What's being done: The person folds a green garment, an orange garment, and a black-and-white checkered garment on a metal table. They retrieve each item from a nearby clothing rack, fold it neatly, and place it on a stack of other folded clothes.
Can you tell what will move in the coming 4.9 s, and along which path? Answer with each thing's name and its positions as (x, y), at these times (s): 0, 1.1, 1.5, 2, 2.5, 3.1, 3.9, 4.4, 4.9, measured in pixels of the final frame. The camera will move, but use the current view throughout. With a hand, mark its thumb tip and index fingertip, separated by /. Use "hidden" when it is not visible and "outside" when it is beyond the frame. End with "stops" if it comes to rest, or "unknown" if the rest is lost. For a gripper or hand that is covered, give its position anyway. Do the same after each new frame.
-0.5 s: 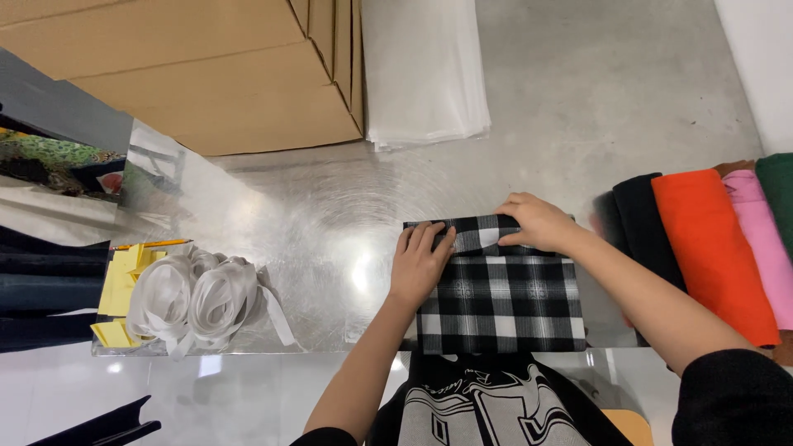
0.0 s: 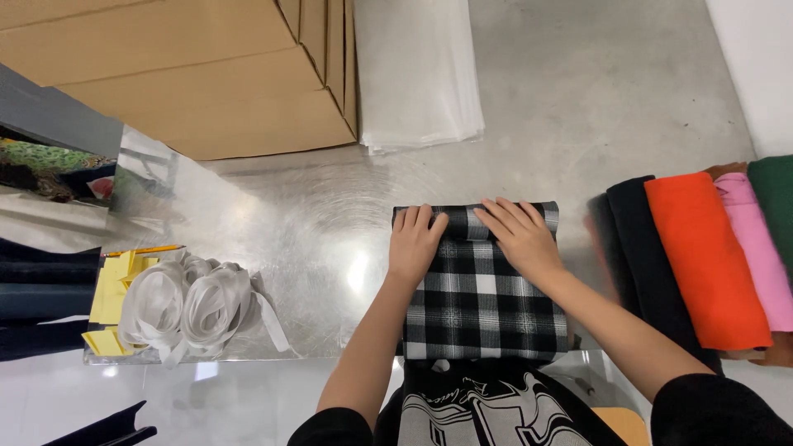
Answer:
black-and-white checkered garment: (481, 279) (470, 274) (473, 282) (462, 252) (464, 261) (453, 257) (462, 281) (442, 262) (355, 283)
left hand: (436, 219)/(436, 223) (428, 239)/(440, 210) (427, 270)/(442, 246) (418, 254)/(430, 218) (416, 269)/(427, 245) (401, 267)/(409, 243) (447, 293)/(439, 261) (447, 281)/(431, 235) (365, 299)/(363, 271)
right hand: (499, 238)/(478, 210) (491, 239)/(474, 215) (486, 250)/(489, 210) (490, 233)/(477, 203) (479, 238)/(485, 210) (473, 254)/(471, 222) (482, 302)/(464, 287) (488, 269)/(472, 243) (402, 277)/(398, 229)

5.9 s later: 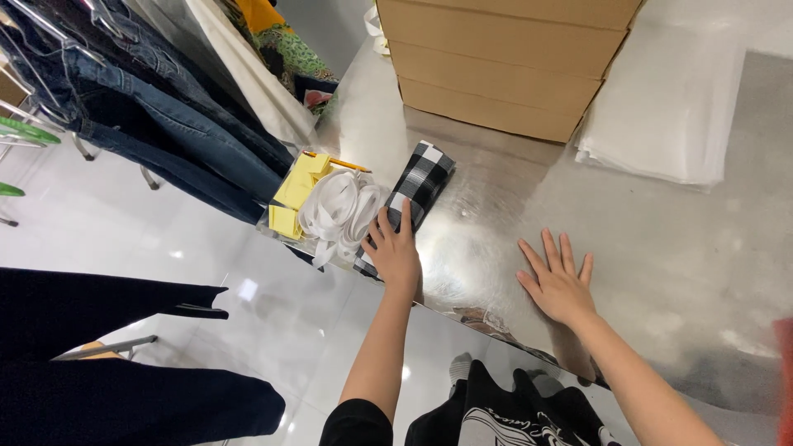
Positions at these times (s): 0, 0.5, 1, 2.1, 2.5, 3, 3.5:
black-and-white checkered garment: (410, 201) (405, 203) (395, 222) hidden hidden hidden hidden
dark navy pants: (87, 378) (87, 378) (87, 378) outside outside outside outside
left hand: (403, 232)/(402, 201) (415, 251)/(411, 230) (286, 316)/(284, 321) outside outside outside outside
right hand: (518, 270)/(521, 243) (512, 260)/(515, 240) (339, 278)/(326, 267) outside outside outside outside

